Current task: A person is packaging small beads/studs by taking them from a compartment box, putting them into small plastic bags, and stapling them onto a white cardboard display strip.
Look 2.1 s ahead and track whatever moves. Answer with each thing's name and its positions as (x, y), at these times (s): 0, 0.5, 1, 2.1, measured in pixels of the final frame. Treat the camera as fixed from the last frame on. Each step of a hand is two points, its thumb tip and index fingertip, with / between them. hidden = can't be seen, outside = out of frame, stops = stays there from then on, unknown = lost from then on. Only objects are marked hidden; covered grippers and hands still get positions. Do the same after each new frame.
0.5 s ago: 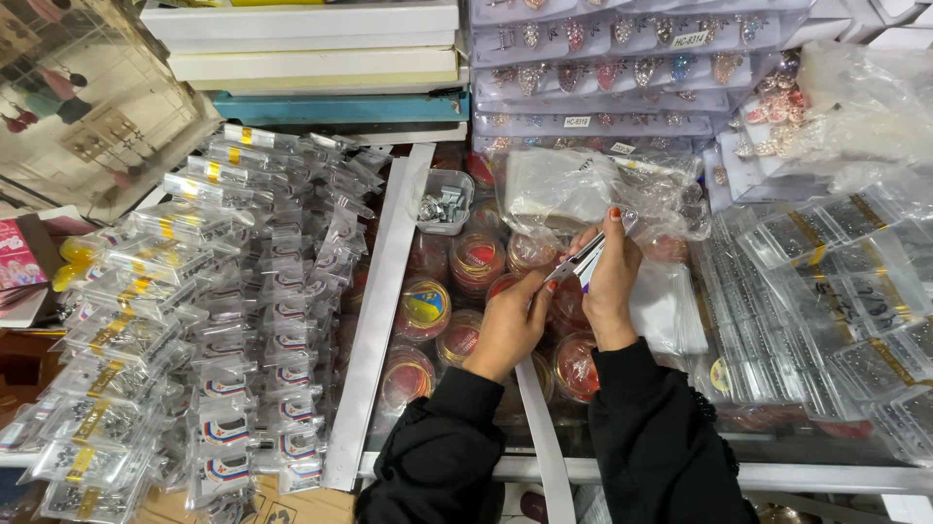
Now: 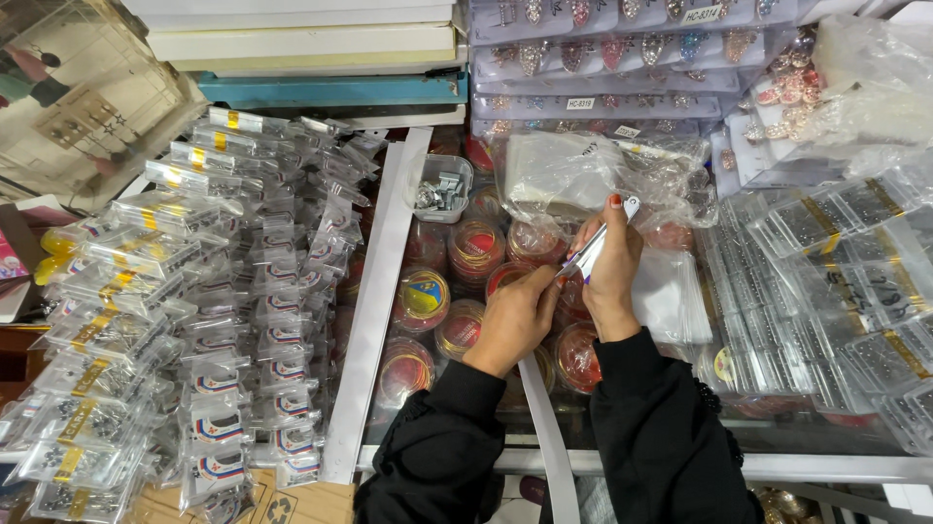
purple and silver stapler: (596, 243) (603, 244) (680, 230) (703, 421)
white cardboard strip: (539, 408) (540, 411) (522, 319) (489, 258)
left hand: (558, 286)/(556, 289) (566, 297)/(562, 294) (514, 252)/(529, 253) (486, 230)/(467, 255)
right hand: (615, 197)/(586, 238) (622, 199)/(600, 241) (726, 203)/(678, 212) (898, 335)/(889, 298)

